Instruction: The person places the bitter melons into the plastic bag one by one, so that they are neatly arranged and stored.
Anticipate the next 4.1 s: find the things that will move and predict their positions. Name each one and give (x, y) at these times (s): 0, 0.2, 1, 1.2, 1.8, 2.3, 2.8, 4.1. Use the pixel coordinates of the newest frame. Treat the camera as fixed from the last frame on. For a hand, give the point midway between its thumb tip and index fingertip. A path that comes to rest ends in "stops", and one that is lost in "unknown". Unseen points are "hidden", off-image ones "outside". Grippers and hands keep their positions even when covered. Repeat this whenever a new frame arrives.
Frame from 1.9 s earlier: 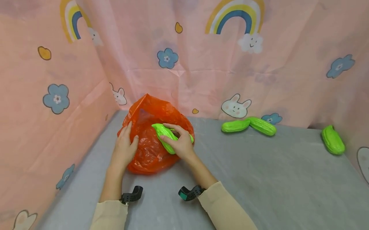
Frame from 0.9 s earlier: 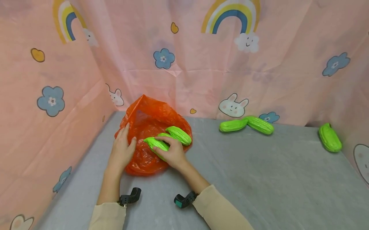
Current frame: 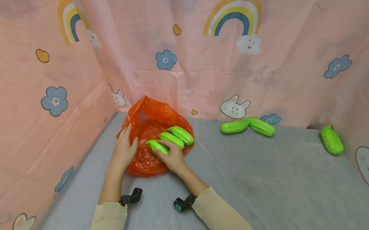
right hand: (161, 145) (161, 145) (163, 144) (164, 143) (168, 136) (193, 120) (214, 112) (247, 118)

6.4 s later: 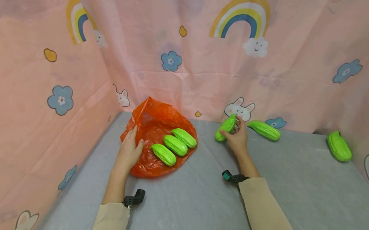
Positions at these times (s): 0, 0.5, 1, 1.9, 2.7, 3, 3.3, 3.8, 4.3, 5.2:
green bitter melon: (226, 128) (222, 128) (220, 126) (207, 127) (195, 125) (190, 123) (185, 122) (183, 128) (178, 133) (177, 136)
right hand: (233, 123) (226, 122) (224, 120) (211, 123) (199, 122) (193, 121) (188, 118) (186, 124) (181, 130) (180, 132)

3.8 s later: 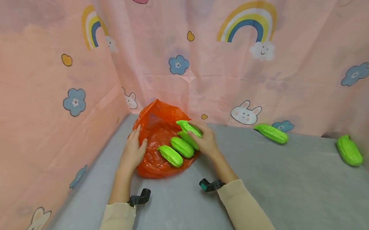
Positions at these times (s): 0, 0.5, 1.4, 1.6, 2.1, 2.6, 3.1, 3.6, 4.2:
green bitter melon: (190, 130) (185, 134) (184, 137) (183, 137) (187, 140) stops
right hand: (193, 126) (188, 131) (186, 134) (187, 133) (202, 126) (222, 122) (253, 119) (270, 122) (273, 128)

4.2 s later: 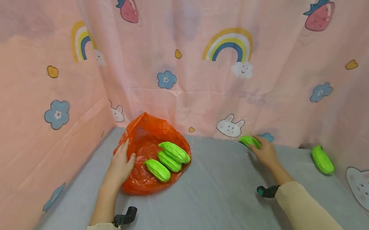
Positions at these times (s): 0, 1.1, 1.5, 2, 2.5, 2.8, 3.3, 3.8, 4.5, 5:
green bitter melon: (253, 144) (253, 145) (252, 145) (250, 141) (237, 132) (231, 131) (220, 130) (210, 130) (195, 133) (190, 136)
right hand: (255, 139) (256, 142) (254, 142) (253, 138) (241, 127) (235, 126) (224, 126) (214, 126) (200, 129) (195, 132)

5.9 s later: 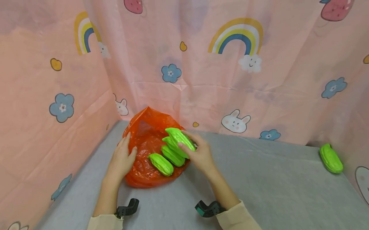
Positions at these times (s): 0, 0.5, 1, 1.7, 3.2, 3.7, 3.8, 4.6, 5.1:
green bitter melon: (181, 142) (175, 144) (169, 148) (166, 153) stops
right hand: (185, 137) (179, 141) (174, 147) (171, 152) stops

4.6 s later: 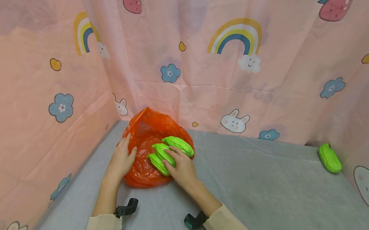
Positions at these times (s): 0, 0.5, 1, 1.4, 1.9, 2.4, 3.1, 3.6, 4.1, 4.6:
right hand: (169, 155) (169, 154) (171, 153) (171, 150) (175, 147) (187, 143) (211, 139) (229, 137) (247, 134) (263, 134)

